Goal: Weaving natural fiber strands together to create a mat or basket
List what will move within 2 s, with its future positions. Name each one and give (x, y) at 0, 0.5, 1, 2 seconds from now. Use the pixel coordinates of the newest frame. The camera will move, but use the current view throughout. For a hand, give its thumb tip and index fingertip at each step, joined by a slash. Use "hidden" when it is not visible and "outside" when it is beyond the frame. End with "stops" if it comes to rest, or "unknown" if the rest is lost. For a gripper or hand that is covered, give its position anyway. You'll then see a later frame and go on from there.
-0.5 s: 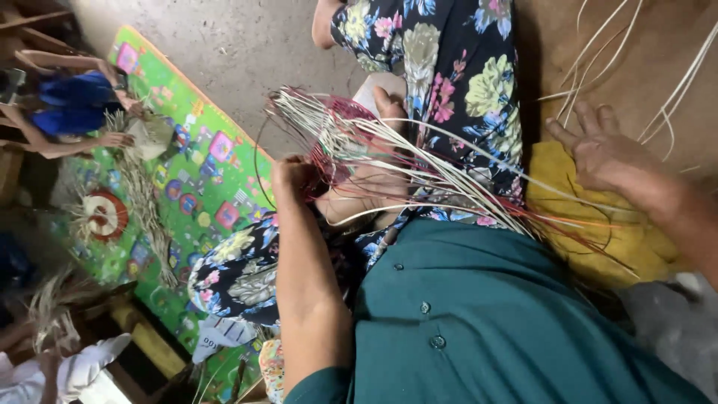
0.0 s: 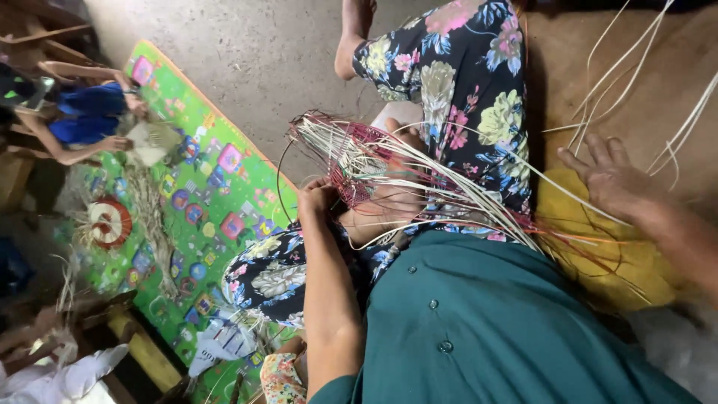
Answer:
partly woven maroon and cream fiber basket: (357, 163) (353, 170) (351, 169) (354, 148)
left hand: (329, 187)/(330, 185) (331, 194)/(333, 195) (338, 194)/(336, 192) (336, 176)/(337, 172)
right hand: (603, 187)/(562, 152) (568, 74)/(592, 73) (347, 117)/(351, 118) (357, 117)/(357, 117)

